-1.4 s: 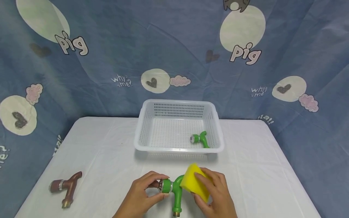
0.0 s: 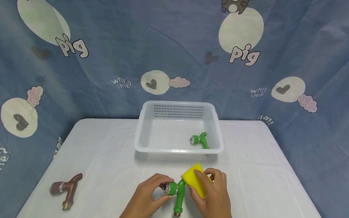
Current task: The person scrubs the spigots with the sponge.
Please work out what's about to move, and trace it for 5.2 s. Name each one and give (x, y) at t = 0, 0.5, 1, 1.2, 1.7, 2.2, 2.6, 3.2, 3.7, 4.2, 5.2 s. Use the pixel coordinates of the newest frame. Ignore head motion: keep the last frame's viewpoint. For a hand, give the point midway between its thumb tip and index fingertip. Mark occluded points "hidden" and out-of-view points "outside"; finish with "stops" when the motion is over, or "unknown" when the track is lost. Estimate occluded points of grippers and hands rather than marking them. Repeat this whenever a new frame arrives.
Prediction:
yellow sponge: (196, 180) (196, 178) (200, 177) (202, 177) (193, 182) (204, 177) (197, 180) (202, 177) (201, 177) (204, 176) (197, 184)
right hand: (188, 178) (188, 177) (192, 176) (193, 175) (185, 180) (196, 176) (189, 179) (194, 178) (193, 176) (195, 176) (192, 181)

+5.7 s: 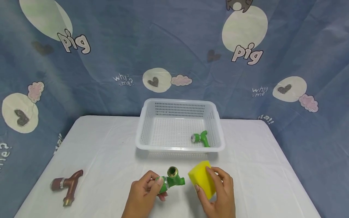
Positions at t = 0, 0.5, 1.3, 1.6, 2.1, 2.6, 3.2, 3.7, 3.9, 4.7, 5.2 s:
green spigot: (172, 180) (174, 178) (172, 179) (172, 178) (173, 176) (172, 175) (173, 172) (171, 169) (170, 169) (171, 176) (178, 180)
yellow sponge: (202, 179) (187, 188) (180, 195) (185, 191) (185, 188) (190, 185) (179, 193) (180, 191) (181, 190) (186, 183) (197, 177)
left hand: (157, 180) (160, 180) (158, 178) (156, 177) (158, 176) (156, 175) (158, 173) (156, 173) (155, 173) (158, 177) (162, 178)
right hand: (195, 176) (180, 186) (174, 197) (178, 192) (178, 190) (182, 184) (174, 194) (174, 192) (177, 188) (180, 183) (190, 176)

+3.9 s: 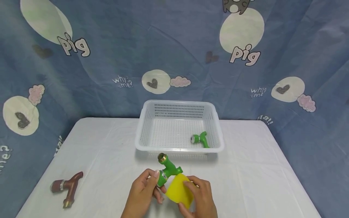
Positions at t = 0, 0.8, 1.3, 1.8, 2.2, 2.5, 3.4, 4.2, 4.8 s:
green spigot: (170, 170) (170, 177) (177, 181) (170, 183) (172, 180) (174, 186) (182, 189) (178, 187) (170, 178)
yellow sponge: (180, 191) (185, 184) (196, 178) (182, 189) (183, 203) (190, 183) (194, 175) (196, 189) (186, 199)
left hand: (155, 174) (157, 178) (161, 179) (164, 183) (158, 180) (164, 184) (166, 188) (162, 185) (154, 177)
right hand: (177, 189) (179, 184) (189, 177) (175, 193) (178, 201) (183, 185) (189, 168) (189, 179) (180, 191)

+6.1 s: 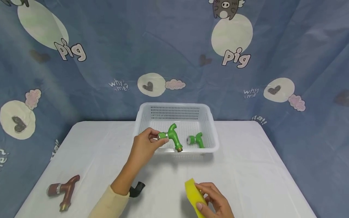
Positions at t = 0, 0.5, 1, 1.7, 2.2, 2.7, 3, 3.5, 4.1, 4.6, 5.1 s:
brown spigot: (67, 189) (67, 189) (67, 189) (67, 189) (67, 189) (67, 189) (67, 189) (73, 182) (68, 186) (68, 186) (79, 183)
left hand: (159, 137) (163, 136) (165, 139) (159, 128) (116, 142) (74, 186) (68, 197) (59, 193) (51, 196) (50, 194) (63, 190)

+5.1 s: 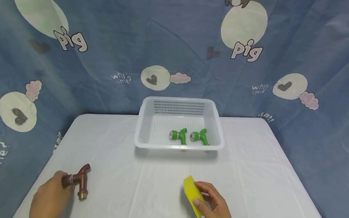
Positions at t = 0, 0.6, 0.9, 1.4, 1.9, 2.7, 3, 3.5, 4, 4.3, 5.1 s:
yellow sponge: (193, 195) (188, 195) (181, 197) (174, 194) (189, 184) (185, 187) (194, 182) (179, 193) (195, 181) (177, 198) (189, 187)
brown spigot: (80, 179) (132, 172) (156, 181) (161, 187) (168, 188) (168, 190) (170, 188) (164, 192) (171, 189) (165, 185) (168, 187)
left hand: (65, 183) (120, 174) (144, 181) (157, 188) (156, 187) (160, 190) (159, 188) (162, 188) (161, 189) (160, 187) (159, 186)
right hand: (188, 187) (183, 189) (174, 194) (166, 197) (179, 186) (177, 189) (189, 179) (173, 193) (186, 181) (171, 201) (182, 188)

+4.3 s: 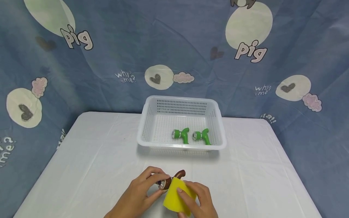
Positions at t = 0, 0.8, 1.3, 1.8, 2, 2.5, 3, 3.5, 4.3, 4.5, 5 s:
yellow sponge: (179, 196) (191, 185) (177, 195) (185, 190) (190, 187) (181, 194) (194, 184) (182, 195) (186, 189) (184, 192) (179, 197)
right hand: (174, 198) (184, 186) (172, 197) (179, 191) (183, 187) (176, 196) (187, 184) (178, 196) (181, 191) (179, 194) (174, 198)

